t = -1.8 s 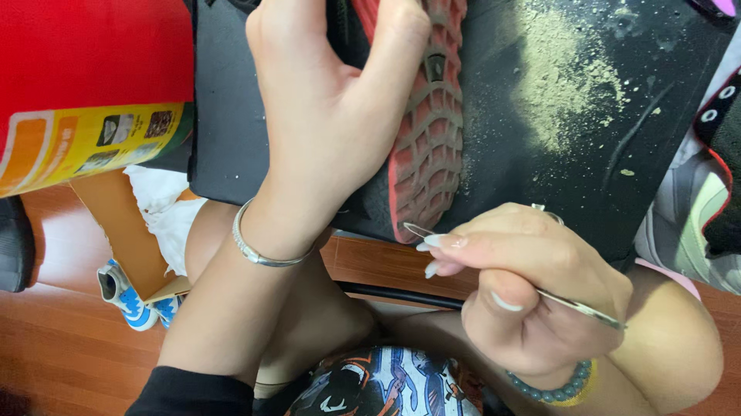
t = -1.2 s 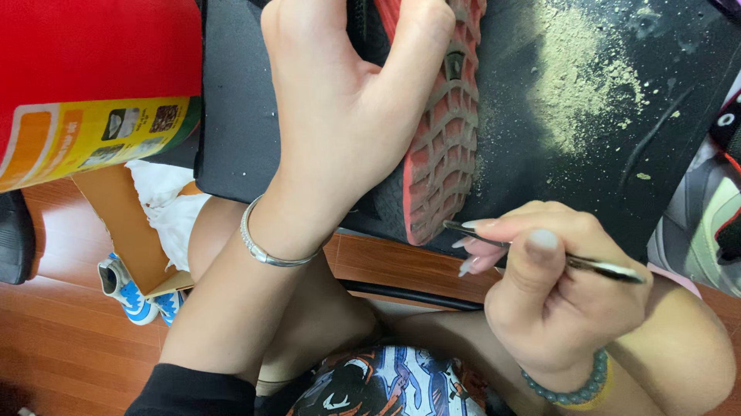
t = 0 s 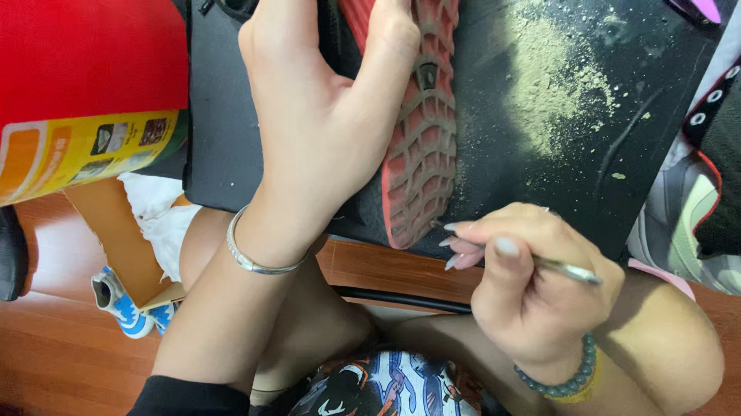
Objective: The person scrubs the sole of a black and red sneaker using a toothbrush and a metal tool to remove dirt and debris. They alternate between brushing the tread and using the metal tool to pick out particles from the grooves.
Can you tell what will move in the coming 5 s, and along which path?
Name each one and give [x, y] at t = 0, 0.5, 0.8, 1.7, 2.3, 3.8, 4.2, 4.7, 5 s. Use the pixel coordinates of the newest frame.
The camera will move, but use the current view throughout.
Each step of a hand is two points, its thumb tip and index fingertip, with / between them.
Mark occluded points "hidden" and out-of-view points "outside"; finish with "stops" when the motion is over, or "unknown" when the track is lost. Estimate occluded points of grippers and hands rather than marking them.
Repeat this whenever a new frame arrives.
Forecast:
black and red sneaker: [421, 92] [423, 89] [421, 90] [395, 49] [413, 47] [395, 37] [367, 52] [375, 35] [407, 55]
metal tweezers: [533, 259] [527, 297] [530, 293] [531, 178] [554, 152] [645, 121] outside [682, 23] [625, 123]
left hand: [382, 17]/[372, 2] [384, 12]/[371, 3] [382, 11]/[369, 6] outside outside outside [348, 3]/outside [399, 102]/outside [436, 122]/outside
right hand: [505, 226]/[480, 225] [496, 257]/[473, 236] [494, 248]/[472, 237] [518, 147]/[498, 136] [539, 123]/[508, 123] [632, 133]/[628, 121] outside [674, 50]/[690, 30] [723, 44]/outside

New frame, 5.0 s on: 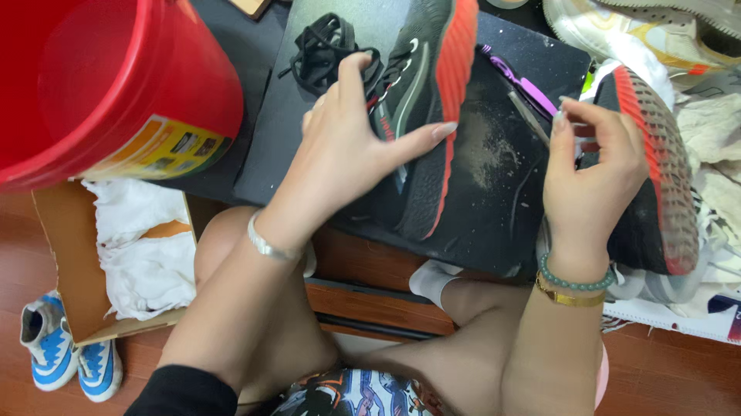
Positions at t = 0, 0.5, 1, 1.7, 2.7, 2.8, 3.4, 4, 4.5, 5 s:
black and red sneaker: [426, 104] [470, 129] [459, 130] [429, 116] [363, 125] [367, 123] [423, 87] [337, 100] [328, 104] [336, 116]
purple and black toothbrush: [519, 83] [519, 83] [519, 83] [519, 83] [475, 167] [469, 172] [463, 250] [462, 261] [482, 205] [499, 173]
left hand: [440, 137]/[366, 56] [486, 82]/[481, 55] [465, 71]/[469, 61] [443, 86]/[435, 64] [316, 92]/[328, 68] [318, 87]/[334, 67] [351, 19]/[346, 46] [266, 65]/[275, 64] [247, 69]/[253, 69] [260, 85]/[269, 85]
right hand: [559, 121]/[566, 111] [590, 100]/[601, 51] unknown

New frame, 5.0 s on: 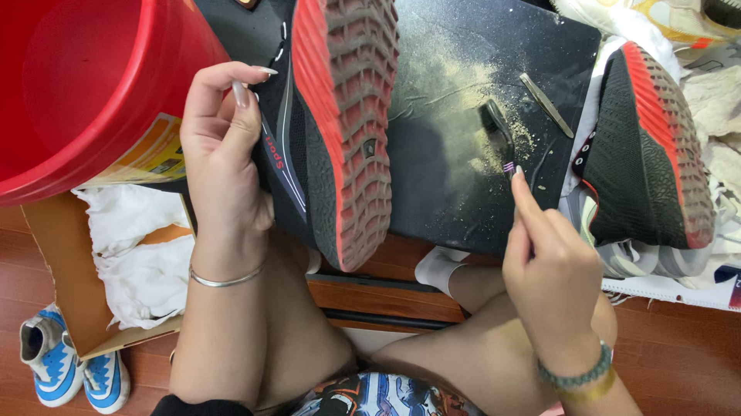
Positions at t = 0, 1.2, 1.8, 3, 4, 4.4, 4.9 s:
black and red sneaker: [333, 116] [340, 124] [367, 137] [364, 136] [364, 138] [362, 133] [369, 138]
metal tweezers: [546, 105] [546, 105] [546, 105] [546, 105] [546, 105] [546, 105] [556, 92]
purple and black toothbrush: [509, 169] [538, 223] [526, 263] [469, 147] [591, 64] [564, 61] [564, 61]
left hand: [247, 86]/[257, 85] [268, 96]/[272, 81] [306, 116]/[330, 92] [292, 137]/[311, 108] [295, 138]/[313, 113] [370, 142]/[288, 64] [353, 128]/[322, 67]
right hand: [513, 226]/[502, 177] [558, 276]/[539, 240] [560, 291]/[540, 257] [480, 197]/[477, 149] [592, 104]/[600, 74] [563, 111]/[580, 75] [555, 110]/[578, 112]

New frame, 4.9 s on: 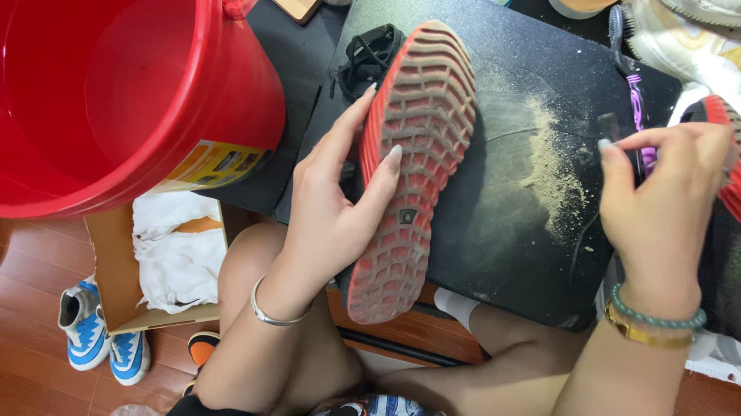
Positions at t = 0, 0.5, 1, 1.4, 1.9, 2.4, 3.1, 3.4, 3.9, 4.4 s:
metal tweezers: [614, 139] [484, 200] [471, 206] [480, 204] [478, 150] [499, 163] [464, 223] [447, 229] [449, 231] [436, 226]
left hand: [396, 159]/[374, 94] [391, 153]/[383, 94] [400, 159]/[388, 101] [401, 159]/[388, 103] [405, 165]/[393, 105] [404, 165]/[392, 106] [404, 163]/[394, 104] [405, 166]/[395, 106] [410, 165]/[394, 108] [407, 172]/[395, 111]
right hand: [608, 155]/[633, 161] [487, 204]/[494, 188] [464, 214]/[470, 199] [478, 205]/[484, 197] [479, 161]/[477, 147] [493, 170]/[491, 160] [477, 235]/[469, 218] [450, 239]/[453, 228] stops

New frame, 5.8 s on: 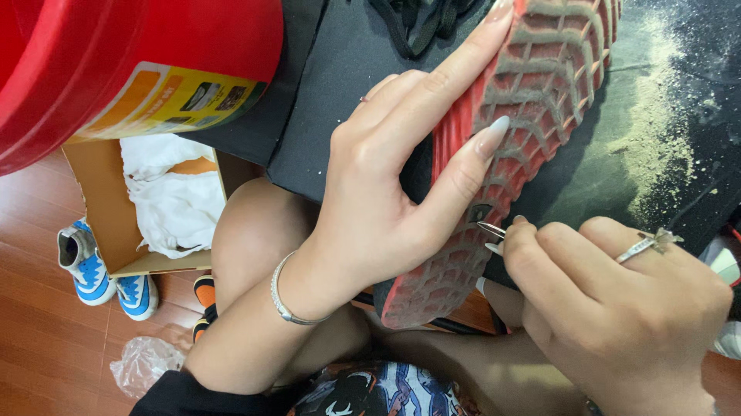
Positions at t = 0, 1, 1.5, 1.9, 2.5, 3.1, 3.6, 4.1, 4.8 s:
black and red sneaker: [500, 144] [506, 145] [491, 145] [488, 150] [492, 153] [495, 154] [503, 157] stops
metal tweezers: [496, 231] [495, 224] [480, 222] [481, 222] [490, 223] [491, 222] [494, 220] [487, 225] [491, 219]
left hand: [475, 147]/[480, 45] [468, 148]/[474, 50] [464, 142]/[474, 40] [461, 152]/[470, 51] [459, 156]/[460, 52] [462, 155]/[455, 63] [465, 155]/[465, 51] [471, 151]/[465, 58] [470, 148]/[461, 51]
right hand: [528, 242]/[527, 239] [519, 232]/[512, 228] [516, 249]/[518, 245] [505, 244]/[504, 228] [509, 221]/[506, 221] [506, 216]/[508, 225] [503, 213]/[508, 220] [509, 248]/[515, 246] [515, 230]/[507, 218]

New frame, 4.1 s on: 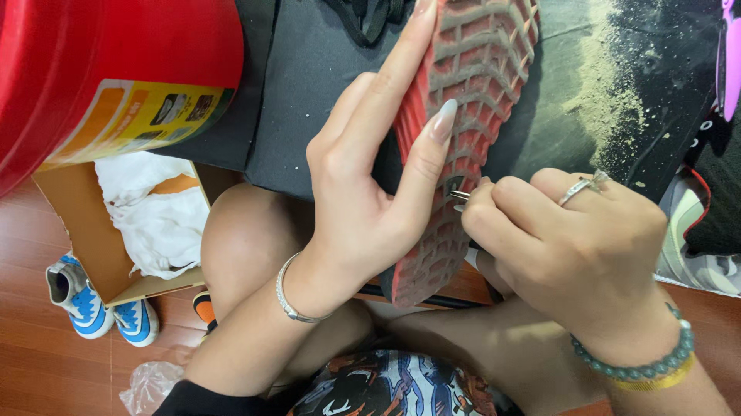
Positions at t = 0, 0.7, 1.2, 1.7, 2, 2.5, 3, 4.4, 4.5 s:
black and red sneaker: [461, 129] [463, 126] [466, 119] [482, 77] [486, 59] [487, 61] [494, 62] stops
metal tweezers: [462, 195] [466, 190] [465, 202] [469, 197] [470, 197] [471, 183] [472, 189] [485, 191] [485, 186]
left hand: [433, 125]/[411, 37] [432, 122]/[407, 31] [437, 124]/[408, 18] [446, 110]/outside [457, 119]/outside [449, 180]/[422, 9] [437, 188]/[425, 20] [435, 183]/[430, 36] [437, 180]/[428, 35]
right hand: [486, 214]/[490, 210] [490, 197]/[480, 186] [488, 195]/[484, 198] [485, 192]/[488, 184] [477, 187]/[494, 186] [478, 181]/[495, 176] [475, 187]/[498, 183] [493, 190]/[512, 175] [489, 184]/[513, 173]

